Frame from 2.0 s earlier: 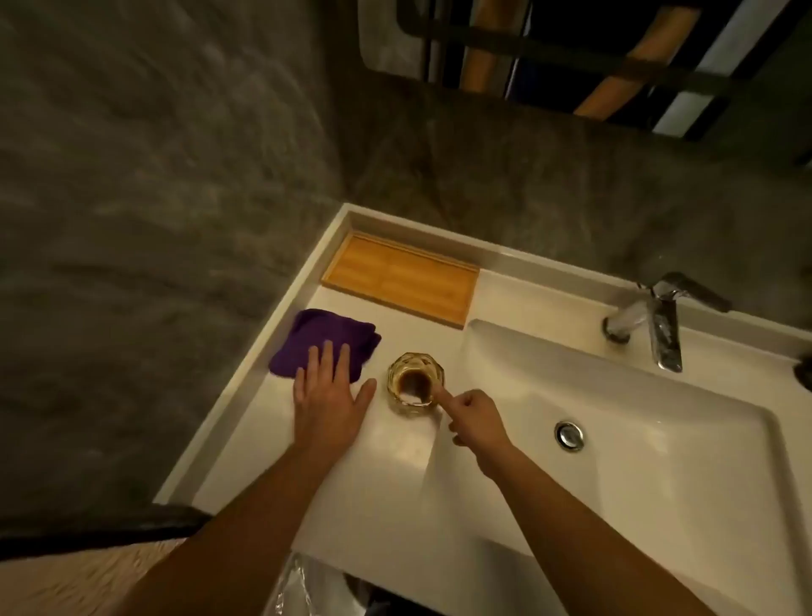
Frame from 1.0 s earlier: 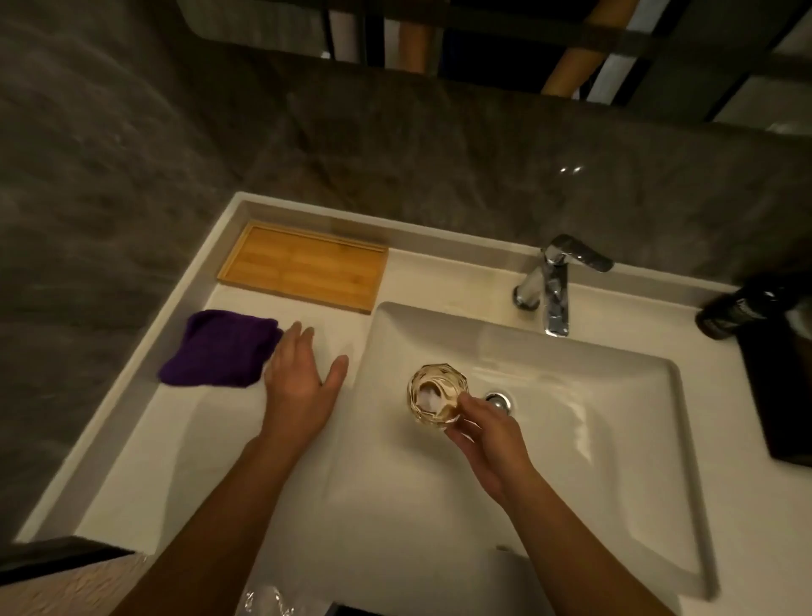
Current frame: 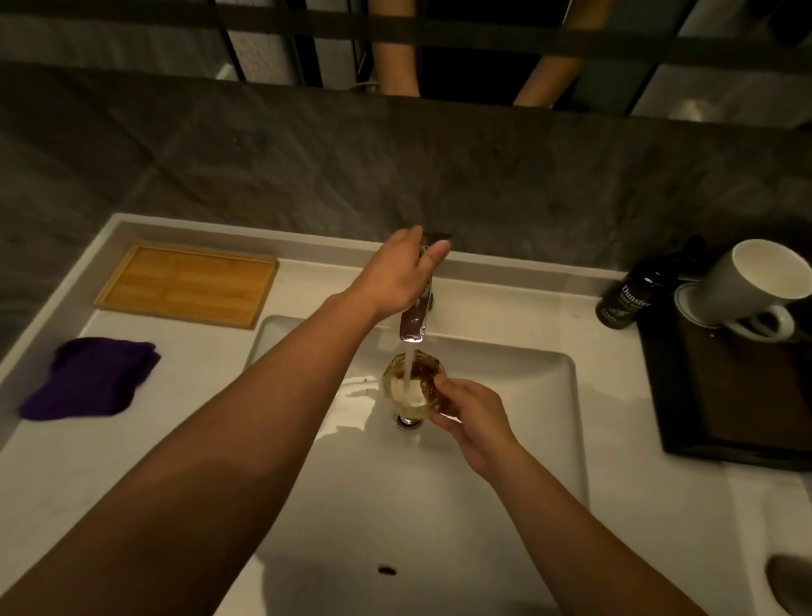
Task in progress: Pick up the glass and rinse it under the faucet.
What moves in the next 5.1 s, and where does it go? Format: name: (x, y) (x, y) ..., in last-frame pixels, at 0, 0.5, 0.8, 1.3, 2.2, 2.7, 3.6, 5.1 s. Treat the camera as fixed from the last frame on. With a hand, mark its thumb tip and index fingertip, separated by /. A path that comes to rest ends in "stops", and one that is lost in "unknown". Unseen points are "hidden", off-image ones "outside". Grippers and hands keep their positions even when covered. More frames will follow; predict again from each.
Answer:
faceted amber glass: (414, 384) (405, 392) (404, 390) (404, 396) (400, 391) (407, 392) (406, 392) (406, 406)
left hand: (445, 243)/(427, 254) (379, 386)/(388, 387) (378, 379)/(389, 382) (374, 388)/(383, 391) (381, 372)/(401, 378) (389, 351)/(405, 371) (388, 363)/(413, 378) (403, 364)/(417, 389)
right hand: (435, 381)/(432, 388) (430, 393)/(421, 400) (428, 389)/(420, 401) (428, 389)/(420, 401) (427, 370)/(405, 391) (435, 345)/(406, 377) (425, 366)/(406, 372) (421, 372)/(411, 377)

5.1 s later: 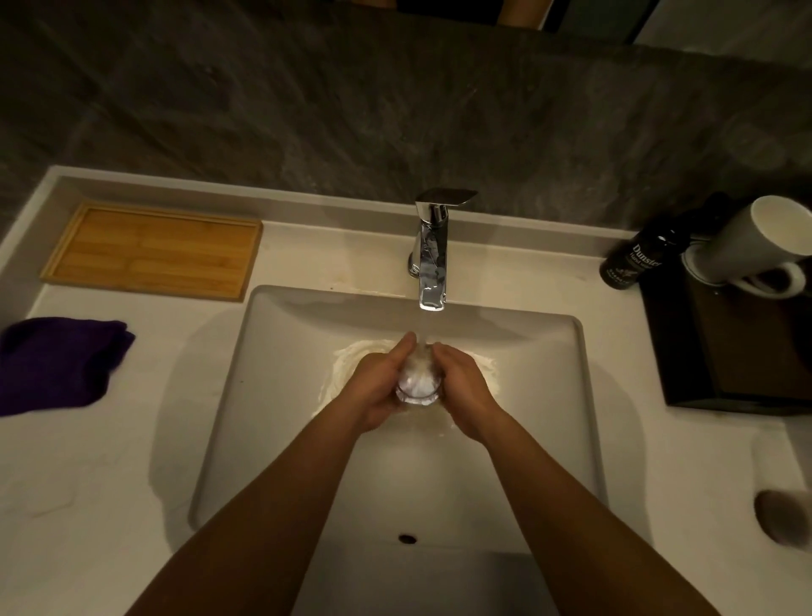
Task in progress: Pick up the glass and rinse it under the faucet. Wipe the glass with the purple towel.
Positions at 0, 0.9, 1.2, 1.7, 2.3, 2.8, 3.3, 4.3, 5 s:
faceted amber glass: (419, 376) (421, 362) (422, 363) (414, 362) (424, 354) (424, 371) (419, 372) (416, 347) (413, 353)
left hand: (414, 333)/(428, 358) (402, 337)/(422, 349) (403, 334)/(423, 346) (401, 333)/(421, 345) (404, 333)/(424, 339) (414, 335)/(432, 350) (417, 334)/(430, 353) (389, 328)/(406, 327) (388, 335)/(400, 336)
right hand: (433, 341)/(419, 346) (440, 340)/(419, 345) (441, 338)/(425, 345) (433, 335)/(417, 344) (444, 331)/(426, 336) (440, 334)/(422, 343) (438, 338)/(420, 344) (458, 279)/(459, 230) (450, 334)/(455, 326)

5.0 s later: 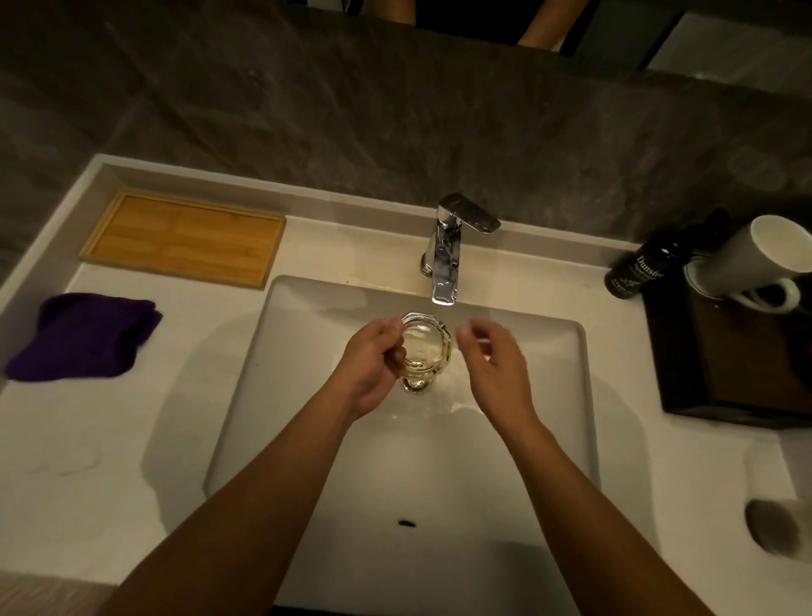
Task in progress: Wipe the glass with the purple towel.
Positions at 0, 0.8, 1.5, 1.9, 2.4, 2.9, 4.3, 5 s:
faceted amber glass: (422, 345) (421, 354) (404, 366) (344, 364) (262, 344) (221, 347) (210, 303) (201, 342)
purple towel: (84, 337) (84, 337) (84, 337) (84, 337) (88, 328) (112, 332) (218, 360) (204, 371)
left hand: (399, 327)/(411, 328) (399, 351)/(404, 334) (381, 376)/(386, 339) (314, 377)/(312, 343) (118, 336)/(95, 327) (103, 335)/(107, 341) (154, 292)/(190, 321) (131, 307)/(177, 335)
right hand: (459, 328)/(463, 322) (439, 347)/(438, 329) (425, 351)/(405, 367) (369, 362)/(362, 352) (279, 353)/(286, 344) (236, 353)/(246, 348) (177, 295)/(207, 301) (198, 305)/(181, 323)

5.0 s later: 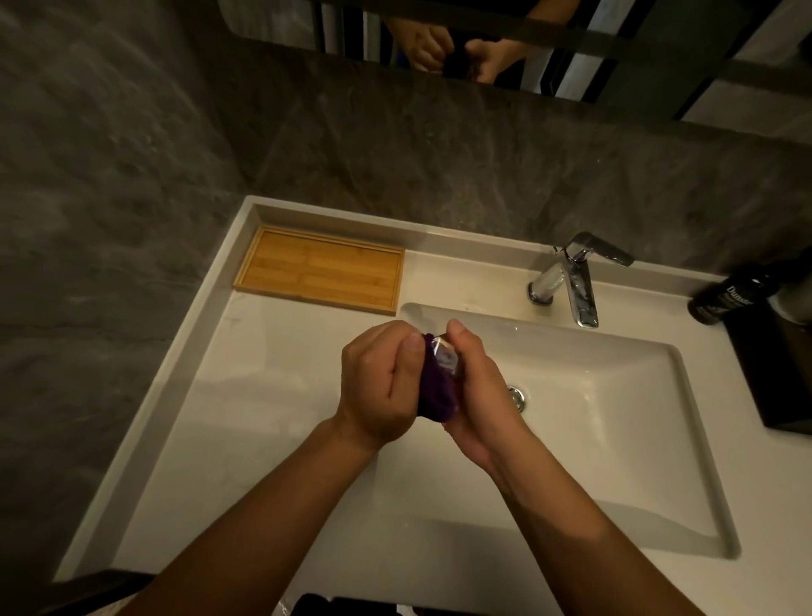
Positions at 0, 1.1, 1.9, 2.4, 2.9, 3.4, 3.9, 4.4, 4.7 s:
faceted amber glass: (444, 357) (449, 348) (465, 346) (463, 340) (469, 343) (465, 344) (463, 339) (463, 380) (462, 339)
purple towel: (431, 384) (432, 380) (446, 378) (442, 373) (453, 377) (447, 374) (443, 367) (447, 354) (432, 347)
left hand: (415, 326)/(422, 352) (417, 319)/(424, 350) (435, 325)/(442, 350) (430, 318)/(440, 341) (434, 321)/(446, 347) (431, 320)/(443, 348) (428, 310)/(442, 341) (455, 313)/(457, 324) (442, 316)/(428, 311)
right hand: (451, 325)/(414, 341) (457, 321)/(416, 337) (472, 324)/(430, 340) (477, 314)/(427, 335) (476, 318)/(428, 340) (474, 324)/(430, 342) (479, 320)/(431, 344) (482, 306)/(460, 349) (491, 315)/(450, 327)

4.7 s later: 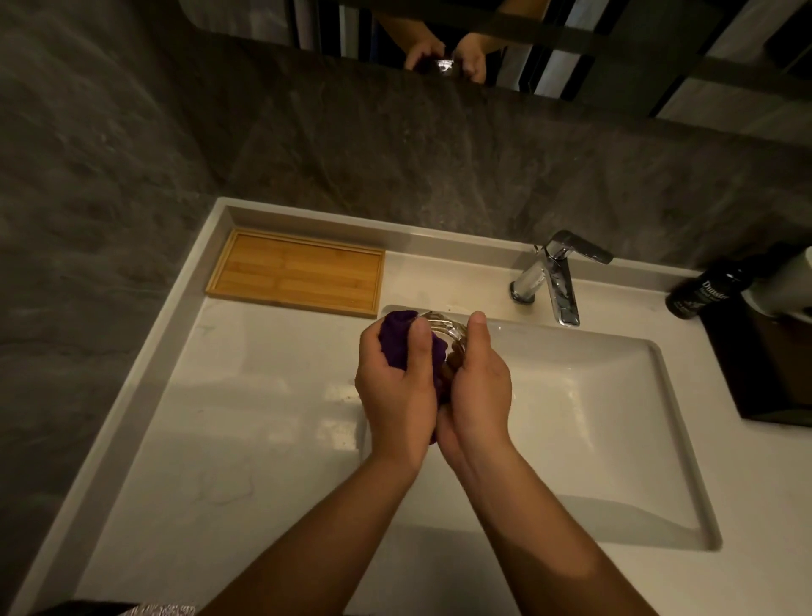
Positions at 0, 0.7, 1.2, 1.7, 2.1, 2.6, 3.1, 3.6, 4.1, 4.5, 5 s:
faceted amber glass: (443, 343) (454, 366) (457, 365) (454, 368) (450, 371) (449, 370) (448, 364) (447, 367) (443, 388) (443, 356) (435, 385)
purple towel: (411, 353) (421, 374) (427, 352) (425, 359) (417, 369) (419, 363) (421, 355) (420, 353) (420, 364) (413, 341) (404, 380)
left hand: (421, 320)/(407, 315) (454, 309)/(446, 331) (457, 309)/(444, 318) (440, 315)/(433, 325) (448, 321)/(436, 326) (454, 320)/(439, 324) (445, 315)/(429, 319) (449, 318)/(432, 318) (449, 333)/(436, 338) (427, 321)/(406, 303) (394, 333)/(417, 343)
right hand: (472, 317)/(430, 331) (479, 324)/(461, 338) (480, 329)/(460, 340) (465, 347)/(457, 352) (468, 340)/(451, 345) (467, 330)/(440, 339) (466, 329)/(440, 337) (464, 323)/(437, 335) (461, 332)/(432, 348) (470, 344)/(432, 362) (436, 367)/(423, 371)

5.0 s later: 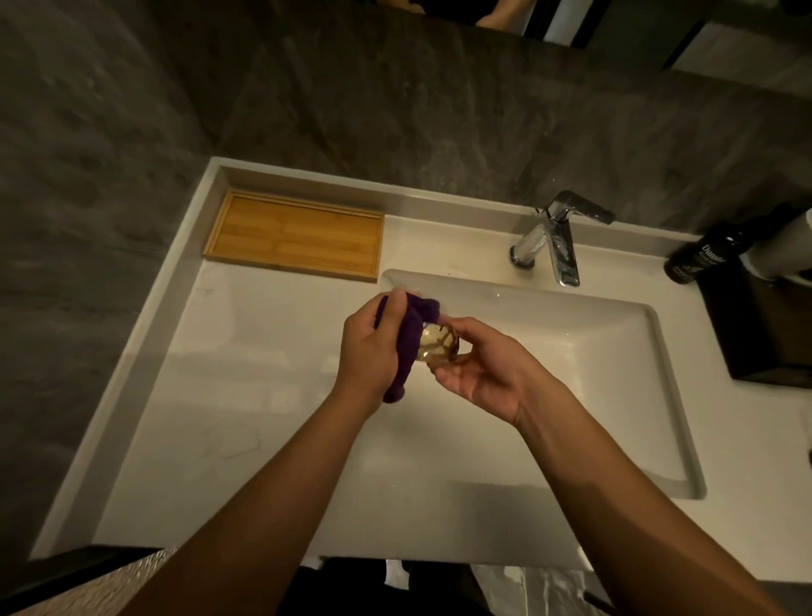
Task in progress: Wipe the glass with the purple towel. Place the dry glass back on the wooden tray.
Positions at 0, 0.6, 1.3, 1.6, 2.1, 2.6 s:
faceted amber glass: (436, 343) (389, 346) (340, 308) (319, 275) (302, 229) (299, 230)
purple towel: (406, 339) (365, 377) (234, 366) (232, 354) stops
left hand: (397, 290)/(419, 300) (346, 337)/(364, 329) (269, 355)/(261, 326) (271, 353)/(241, 308) stops
right hand: (438, 325)/(425, 329) (412, 352)/(413, 338) (361, 320)/(364, 305) (339, 282)/(346, 270) (321, 237)/(324, 232) (315, 233)/(322, 229)

